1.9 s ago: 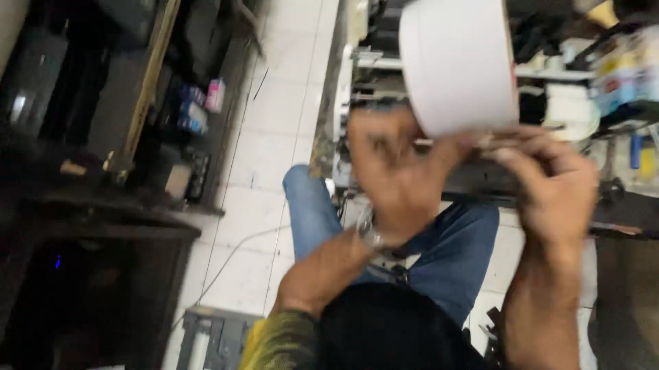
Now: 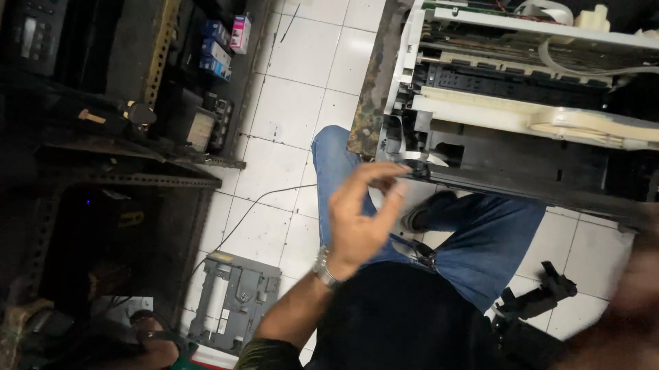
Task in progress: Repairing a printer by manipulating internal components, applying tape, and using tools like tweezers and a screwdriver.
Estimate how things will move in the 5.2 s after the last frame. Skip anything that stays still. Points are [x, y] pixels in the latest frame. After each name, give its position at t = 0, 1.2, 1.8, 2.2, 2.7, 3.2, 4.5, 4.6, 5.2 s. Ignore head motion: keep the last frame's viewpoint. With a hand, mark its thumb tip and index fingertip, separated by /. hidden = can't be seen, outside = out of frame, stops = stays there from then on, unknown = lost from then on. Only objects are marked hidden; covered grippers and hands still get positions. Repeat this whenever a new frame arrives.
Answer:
small piece of white tape: hidden [440, 211] [444, 223] [482, 178] [436, 100] [400, 93] hidden hidden hidden
left hand: [403, 184]/[402, 170] [434, 223]/[432, 216] [435, 229]/[431, 222] [391, 154]/[390, 140] [390, 99]/[384, 75] [393, 101]/[392, 86] [398, 98]/[396, 90] stops

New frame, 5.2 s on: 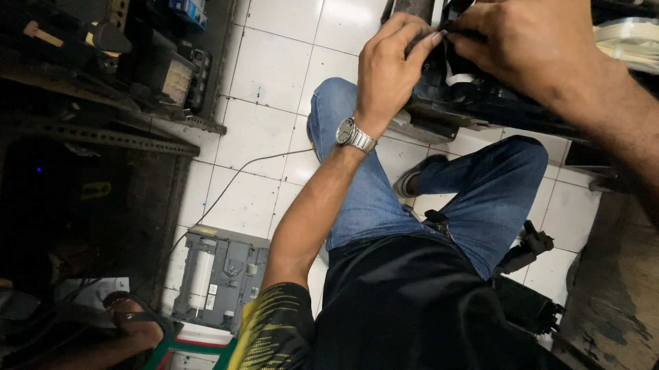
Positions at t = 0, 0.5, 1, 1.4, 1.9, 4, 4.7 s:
metal tweezers: hidden hidden hidden hidden hidden [595, 107] [499, 66]
left hand: [434, 36]/[432, 32] [435, 33]/[431, 30] [443, 37]/[433, 38] [445, 35]/[439, 29] [448, 32]/[450, 29] [465, 54]/[461, 46] [451, 53]/[458, 43]
right hand: [464, 39]/[471, 29] [467, 35]/[476, 26] [505, 8]/outside [557, 22]/[565, 10] [616, 50]/[645, 40] [636, 142]/[647, 86] [534, 87]/[540, 64]

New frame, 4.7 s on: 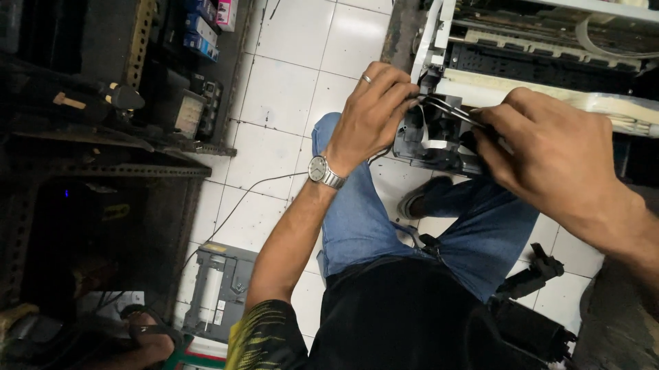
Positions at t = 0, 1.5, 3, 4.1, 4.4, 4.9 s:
left hand: [412, 99]/[417, 91] [421, 104]/[420, 99] stops
right hand: [488, 131]/[491, 111] [483, 136]/[476, 114] stops

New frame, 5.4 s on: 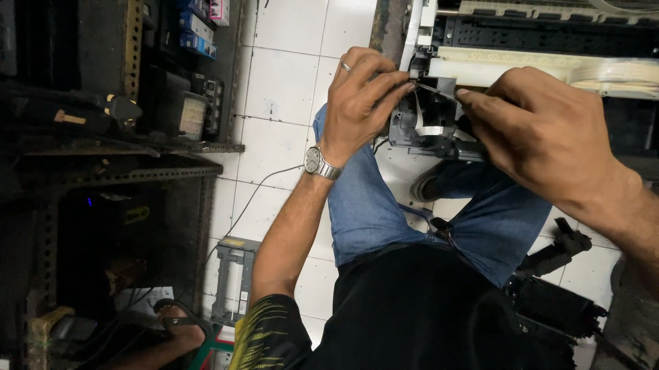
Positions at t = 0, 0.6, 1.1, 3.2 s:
left hand: [412, 85]/[408, 78] [409, 86]/[406, 77] [409, 88]/[406, 73] [379, 121]/[384, 111]
right hand: [476, 110]/[466, 93] [481, 106]/[469, 90] [490, 112]/[482, 85] outside/[648, 188]

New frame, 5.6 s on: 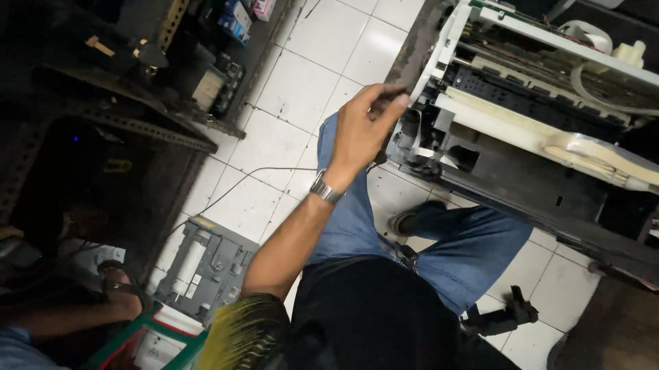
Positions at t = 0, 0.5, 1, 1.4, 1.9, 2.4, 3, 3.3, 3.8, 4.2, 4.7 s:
white flat ribbon cable: [433, 58] [423, 49] [429, 60] [427, 69] [426, 68] [426, 72] [429, 69] [433, 69] [435, 73] [437, 76] [427, 88]
left hand: [406, 101]/[400, 91] [405, 91]/[403, 92] [406, 105]/[408, 95] [409, 108]/[407, 99] [409, 114]/[406, 104] [408, 115]/[403, 106] [402, 116]/[400, 107] [403, 116]/[399, 108] [406, 117]/[403, 110] stops

